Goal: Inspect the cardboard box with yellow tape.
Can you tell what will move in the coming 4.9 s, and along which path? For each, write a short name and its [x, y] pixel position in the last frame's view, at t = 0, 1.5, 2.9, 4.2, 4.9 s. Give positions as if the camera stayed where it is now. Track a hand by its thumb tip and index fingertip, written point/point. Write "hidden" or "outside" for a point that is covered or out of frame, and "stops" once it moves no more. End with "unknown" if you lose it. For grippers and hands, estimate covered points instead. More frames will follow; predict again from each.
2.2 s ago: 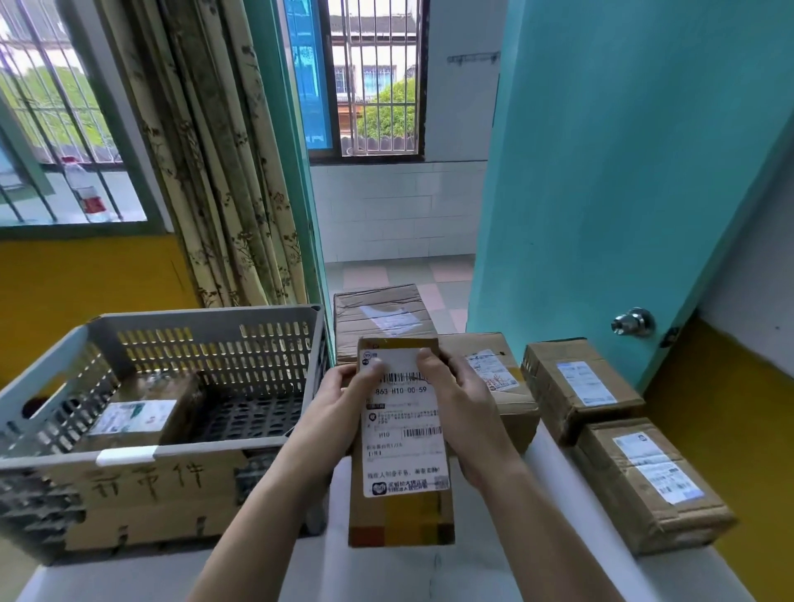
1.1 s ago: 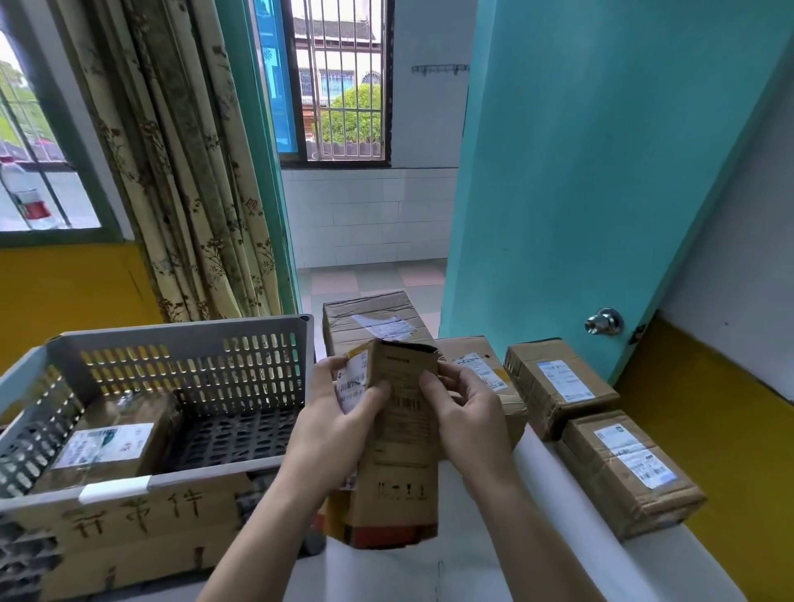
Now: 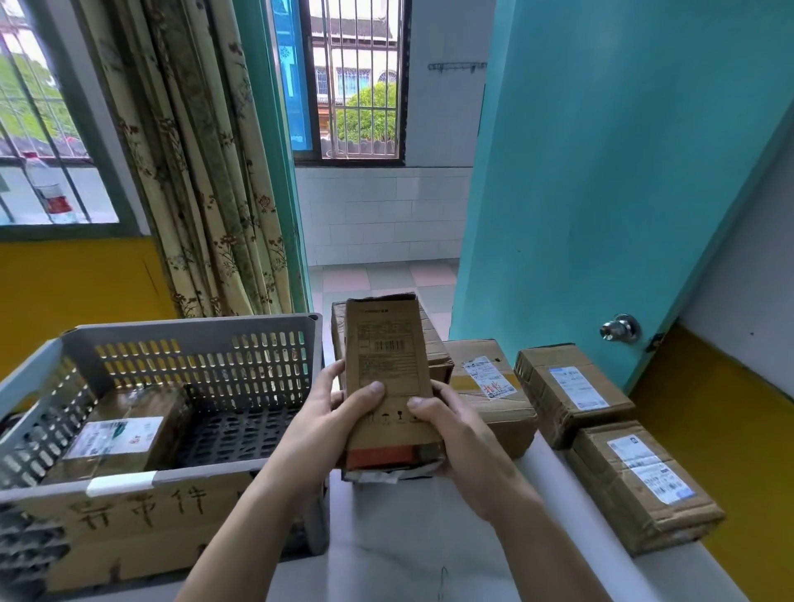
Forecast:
small narrow cardboard box with yellow tape: [388, 385] [390, 364] [378, 433] [379, 387] [362, 354]
left hand: [383, 387]/[359, 354] [378, 376]/[373, 381] [370, 365]/[374, 369] [367, 367]/[350, 341] [354, 362]/[341, 343]
right hand: [410, 401]/[403, 381] [414, 406]/[411, 374] [410, 364]/[419, 352] [400, 374]/[405, 365] [382, 393]/[375, 371]

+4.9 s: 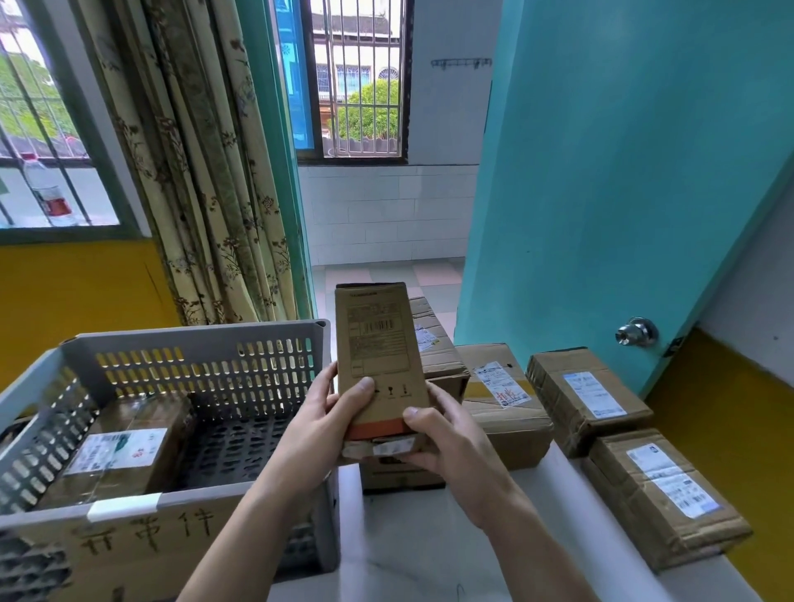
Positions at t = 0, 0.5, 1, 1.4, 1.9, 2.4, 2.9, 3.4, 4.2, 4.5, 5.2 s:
small narrow cardboard box with yellow tape: [378, 370] [377, 359] [388, 371] [406, 400] [412, 410] [388, 392] [401, 386] [404, 378] [401, 393] [397, 371] [405, 390]
left hand: [371, 379]/[354, 356] [383, 376]/[340, 351] [380, 382]/[362, 363] [404, 409]/[376, 378] [409, 412]/[381, 383] [372, 369]/[373, 383] [392, 393]/[389, 370] [390, 398]/[394, 373] [387, 397]/[370, 345] [383, 381]/[361, 333] [384, 380]/[388, 364]
right hand: [402, 413]/[393, 388] [366, 430]/[395, 373] [409, 408]/[414, 376] [419, 361]/[418, 353] [427, 363]/[420, 361] [416, 410]/[424, 355] [429, 394]/[426, 356] [428, 400]/[432, 350] [434, 394]/[434, 351] [417, 400]/[421, 349] [420, 407]/[422, 366]

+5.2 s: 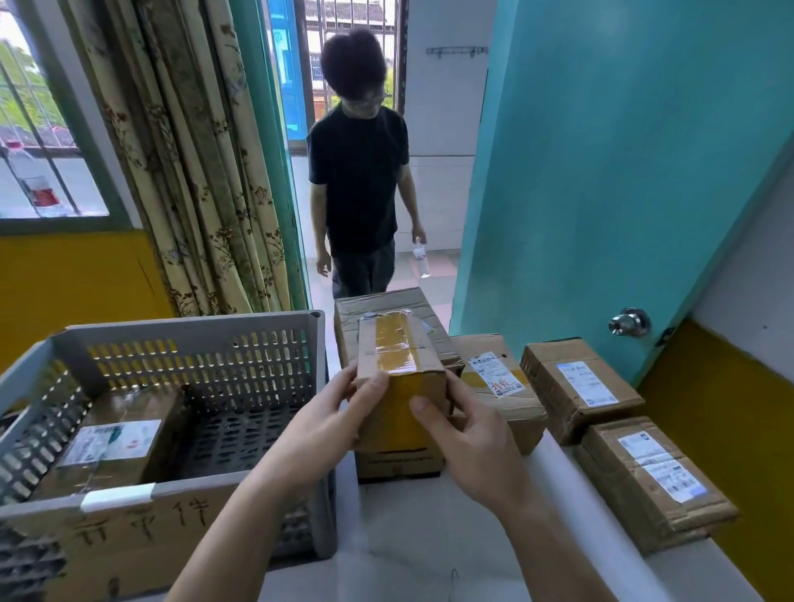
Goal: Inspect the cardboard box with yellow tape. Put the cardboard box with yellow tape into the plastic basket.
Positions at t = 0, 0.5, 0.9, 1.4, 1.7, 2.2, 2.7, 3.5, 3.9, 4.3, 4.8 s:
small narrow cardboard box with yellow tape: [399, 379] [412, 371] [429, 348] [451, 346] [445, 402] [443, 386] [378, 368] [228, 389] [221, 417] [217, 433] [210, 437]
left hand: [378, 369]/[382, 353] [406, 389]/[393, 346] [411, 377]/[399, 334] [432, 379]/[413, 338] [421, 359]/[414, 371] [444, 384]/[421, 352] [346, 357]/[347, 340] [195, 391]/[209, 350] [193, 427]/[205, 385] [189, 438]/[208, 407] [179, 441]/[196, 413]
right hand: [415, 395]/[417, 355] [436, 390]/[434, 355] [451, 380]/[454, 343] [473, 382]/[465, 363] [460, 397]/[469, 346] [480, 395]/[472, 354] [395, 363]/[397, 337] [200, 406]/[234, 361] [208, 435]/[218, 407] [205, 449]/[228, 411] [196, 453]/[231, 411]

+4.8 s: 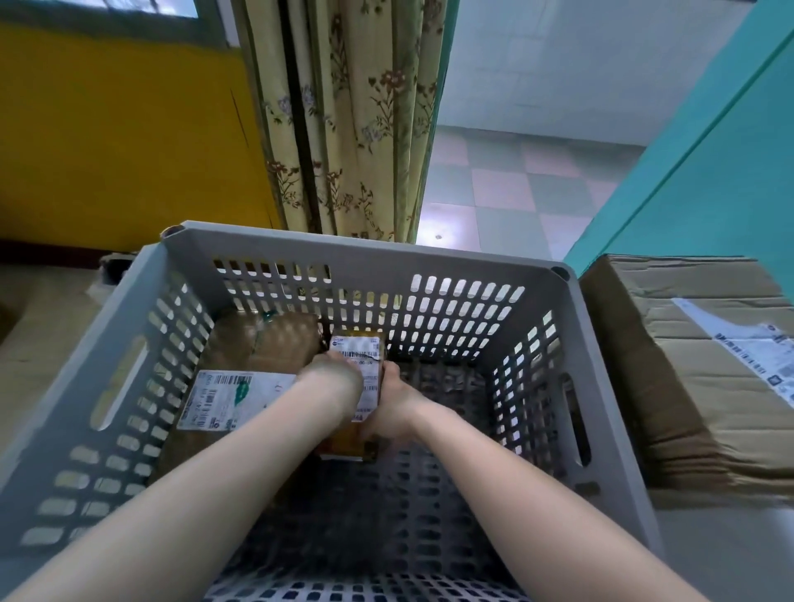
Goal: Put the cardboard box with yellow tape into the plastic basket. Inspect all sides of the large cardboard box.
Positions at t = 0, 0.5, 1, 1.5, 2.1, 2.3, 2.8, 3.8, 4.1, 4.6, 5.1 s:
left hand: [332, 409]/[342, 363] [374, 347]/[361, 328] [608, 344]/[596, 331] outside outside/[790, 430] outside/[738, 432] [774, 473]/[722, 437] outside outside unknown
right hand: [354, 432]/[383, 367] [395, 397]/[429, 316] [769, 417]/outside outside outside outside outside outside outside unknown

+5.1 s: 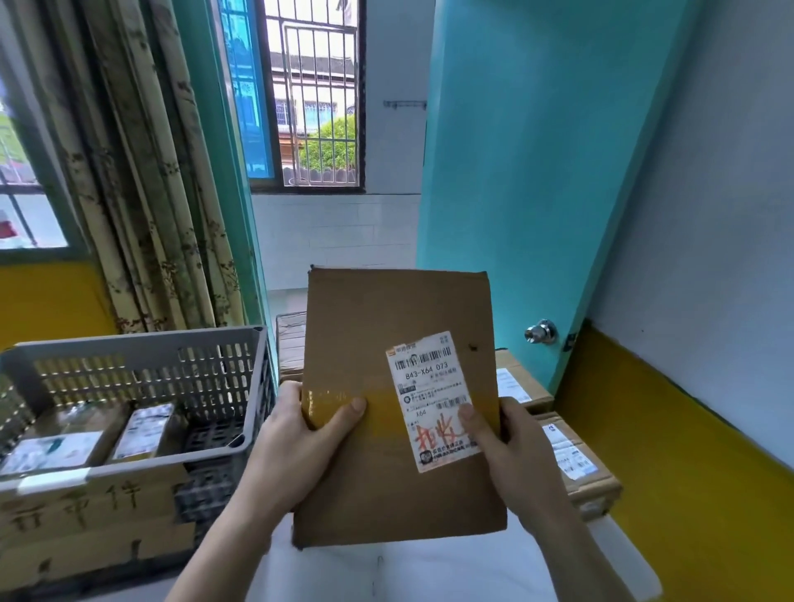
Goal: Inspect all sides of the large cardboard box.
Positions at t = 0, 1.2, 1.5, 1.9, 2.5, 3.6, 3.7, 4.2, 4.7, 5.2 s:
large cardboard box with red-marked label: [399, 405] [400, 447] [397, 436] [393, 424] [400, 403] [354, 427] [349, 423] [370, 370] [375, 382] [393, 377]
left hand: [356, 396]/[328, 391] [363, 387]/[345, 367] [338, 366]/[329, 368] [328, 354]/[325, 381] [347, 393]/[333, 383] [241, 394]/[251, 406] [254, 412]/[254, 403] [304, 405]/[281, 366] [315, 367]/[303, 360] [332, 368]/[311, 370]
right hand: [462, 407]/[467, 407] [472, 373]/[469, 380] [472, 370]/[468, 394] [489, 346]/[469, 401] [467, 375]/[464, 403] [417, 403]/[413, 397] [443, 394]/[420, 387] [440, 406]/[429, 402] [435, 378]/[436, 392] [405, 372]/[480, 336]

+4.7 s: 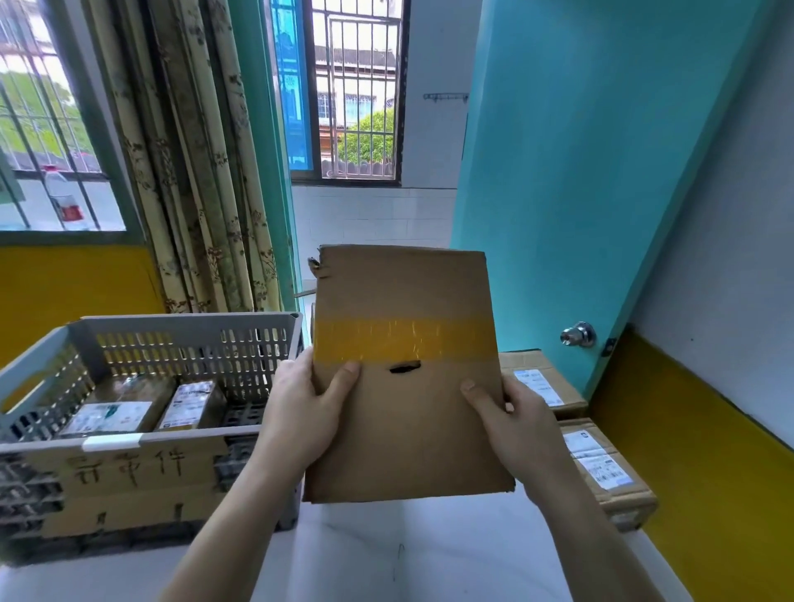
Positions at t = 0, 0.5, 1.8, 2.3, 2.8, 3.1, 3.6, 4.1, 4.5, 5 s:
large cardboard box with red-marked label: [407, 372] [426, 368] [418, 379] [413, 401] [412, 411] [420, 400] [428, 373] [428, 368] [433, 378] [421, 358]
left hand: [351, 354]/[339, 346] [367, 355]/[347, 356] [371, 357]/[338, 332] [365, 355]/[338, 362] [358, 355]/[351, 349] [359, 345]/[363, 339] [370, 335]/[346, 343] [367, 322]/[352, 324] [381, 342]/[353, 347] [348, 337]/[332, 348]
right hand: [468, 373]/[468, 386] [438, 365]/[515, 334] [469, 354]/[505, 351] [468, 367]/[487, 358] [479, 362]/[486, 360] [488, 362]/[494, 351] [502, 353]/[503, 365] [502, 347]/[489, 350] [503, 341]/[497, 342] [506, 324]/[505, 347]

